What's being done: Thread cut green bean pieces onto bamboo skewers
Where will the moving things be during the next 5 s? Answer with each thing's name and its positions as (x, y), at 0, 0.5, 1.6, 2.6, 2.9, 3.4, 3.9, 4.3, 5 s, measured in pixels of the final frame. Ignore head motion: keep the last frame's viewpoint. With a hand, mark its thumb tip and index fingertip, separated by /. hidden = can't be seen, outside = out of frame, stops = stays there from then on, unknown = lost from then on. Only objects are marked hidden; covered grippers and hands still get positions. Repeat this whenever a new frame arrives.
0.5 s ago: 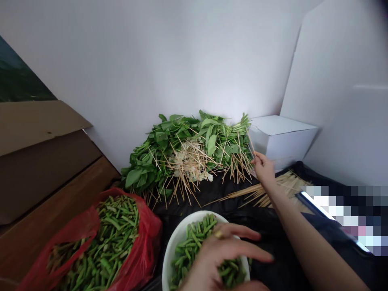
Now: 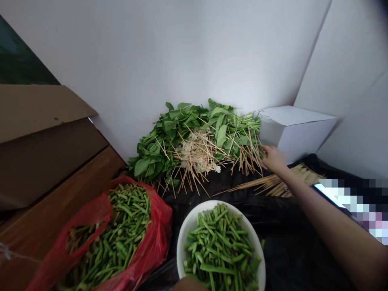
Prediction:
bamboo skewer: hidden hidden (258, 189) (258, 206) (261, 203) (261, 209) (260, 209) (263, 215) (263, 206)
curved green bean piece: hidden hidden hidden hidden (223, 212) (210, 207) (213, 205) (214, 207) (230, 198)
right hand: (264, 154)/(261, 148) (248, 188)/(245, 191) (244, 197)/(235, 194) (242, 208)/(234, 200) (245, 204)/(234, 197) (246, 210)/(235, 201) (240, 213)/(231, 205) (239, 218)/(231, 208) (248, 202)/(238, 196)

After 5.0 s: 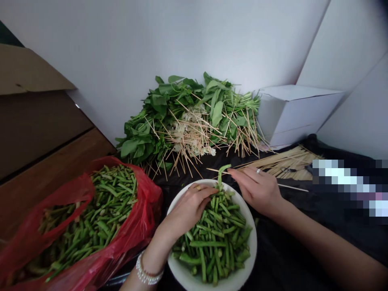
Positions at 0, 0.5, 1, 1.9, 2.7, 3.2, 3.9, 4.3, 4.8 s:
bamboo skewer: (257, 179) (257, 181) (248, 183) (248, 187) (247, 189) (248, 184) (245, 185) stops
curved green bean piece: (221, 173) (220, 173) (215, 177) (211, 181) (210, 183) (214, 175) (212, 179) (210, 181) (210, 182)
green bean piece: hidden hidden (197, 179) (195, 179) (199, 182) (210, 175) (208, 180) (206, 182) (206, 184)
left hand: (211, 197)/(222, 191) (212, 201)/(219, 199) (199, 182)/(199, 177) (195, 181)/(194, 176) (201, 185)/(198, 180) (214, 201)/(213, 193) (198, 179)/(194, 185) (199, 185)/(198, 177) (196, 181)/(194, 177)
right hand: (240, 177)/(229, 170) (238, 180)/(227, 172) (235, 186)/(224, 175) (234, 187)/(221, 180) (232, 190)/(221, 184) (234, 185)/(225, 177) (233, 188)/(222, 180) (232, 188)/(221, 183) (232, 189)/(220, 183)

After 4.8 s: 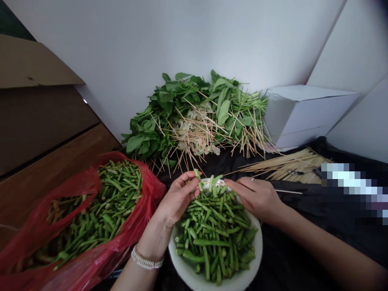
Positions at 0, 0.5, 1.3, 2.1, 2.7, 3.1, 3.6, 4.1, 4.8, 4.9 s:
curved green bean piece: (215, 181) (216, 180) (216, 182) (225, 174) (215, 176) (214, 179) (213, 179) (212, 183) (224, 181) (224, 181)
green bean piece: (211, 183) (212, 182) (212, 183) (218, 172) (211, 177) (210, 179) (210, 179) (208, 183) (221, 182) (221, 182)
green bean piece: (199, 179) (200, 179) (204, 181) (213, 171) (208, 174) (206, 178) (206, 177) (205, 181) (218, 180) (218, 180)
green bean piece: hidden hidden hidden (200, 179) (197, 177) (197, 177) (200, 176) (202, 181) (214, 181) (214, 181)
left hand: (202, 180)/(200, 175) (202, 181)/(199, 178) (206, 186)/(204, 180) (202, 182)/(201, 173) (199, 178)/(197, 171) (199, 178)/(198, 172) (203, 179)/(199, 173) (206, 185)/(202, 182) (204, 204)/(210, 203) (202, 204)/(209, 206)
right hand: (238, 189)/(226, 183) (238, 188)/(227, 182) (237, 191)/(226, 185) (243, 185)/(231, 175) (239, 187)/(229, 178) (241, 187)/(227, 179) (239, 187)/(227, 180) (240, 190)/(225, 184) stops

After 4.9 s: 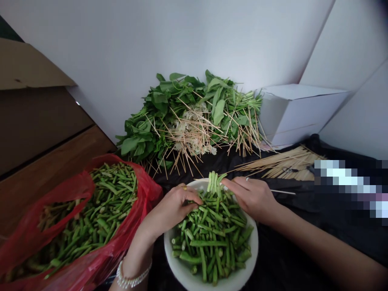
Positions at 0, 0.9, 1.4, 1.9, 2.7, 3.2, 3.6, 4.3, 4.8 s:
bamboo skewer: (246, 186) (240, 182) (238, 179) (243, 185) (246, 187) (243, 190) (245, 185) stops
curved green bean piece: (219, 181) (219, 179) (223, 176) (219, 178) (218, 182) (215, 187) (220, 179) stops
green bean piece: (216, 182) (216, 179) (219, 176) (215, 180) (215, 182) (212, 188) (216, 180) stops
green bean piece: (213, 180) (213, 178) (216, 174) (212, 179) (212, 182) (209, 188) (213, 179) stops
green bean piece: (210, 181) (210, 178) (214, 174) (209, 179) (209, 182) (206, 188) (210, 178) stops
green bean piece: hidden (197, 174) (192, 170) (188, 173) (194, 176) (202, 186) (208, 178) (207, 180) (206, 180)
left hand: (198, 205)/(205, 207) (199, 183)/(196, 173) (194, 178)/(189, 172) (192, 176)/(192, 172) (196, 182)/(193, 177) (204, 191)/(201, 186) (195, 200)/(196, 202) (195, 185)/(196, 179) (194, 182)/(191, 177)

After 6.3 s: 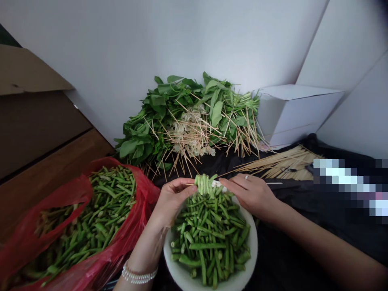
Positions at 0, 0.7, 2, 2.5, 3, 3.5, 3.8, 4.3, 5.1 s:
bamboo skewer: (236, 184) (218, 164) hidden hidden hidden hidden hidden hidden hidden
bamboo skewer: hidden hidden hidden hidden (272, 166) (245, 178) (244, 184) (249, 187) (251, 193)
curved green bean piece: (211, 183) (200, 167) hidden hidden hidden hidden hidden hidden hidden
green bean piece: (207, 184) (196, 167) hidden hidden hidden hidden hidden hidden hidden
green bean piece: (204, 184) (193, 168) hidden hidden hidden hidden hidden hidden hidden
green bean piece: (201, 184) (191, 169) hidden hidden hidden hidden hidden hidden hidden
green bean piece: (199, 183) (188, 169) hidden hidden hidden hidden hidden hidden hidden
green bean piece: (196, 181) (186, 170) hidden hidden hidden hidden hidden hidden hidden
left hand: (198, 188)/(195, 183) (185, 177)/(182, 171) (189, 181)/(189, 176) (190, 181)/(190, 177) (201, 193)/(205, 193) (195, 206)/(202, 204) (192, 185)/(192, 180) (186, 181)/(186, 176) (189, 184)/(189, 180)
right hand: (230, 190)/(221, 182) (251, 162)/(241, 161) (264, 182)/(259, 179) (256, 166)/(254, 169) (253, 167)/(246, 165) (222, 181)/(210, 172) (228, 183)/(212, 174) (227, 186)/(211, 179) (224, 192)/(211, 183)

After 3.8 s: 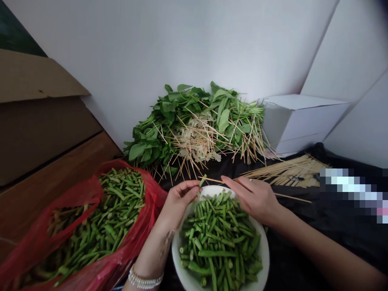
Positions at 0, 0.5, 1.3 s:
bamboo skewer: (255, 190) (259, 193) (262, 199)
right hand: (238, 189)/(222, 179) (237, 192)/(220, 184) (233, 197)/(220, 188)

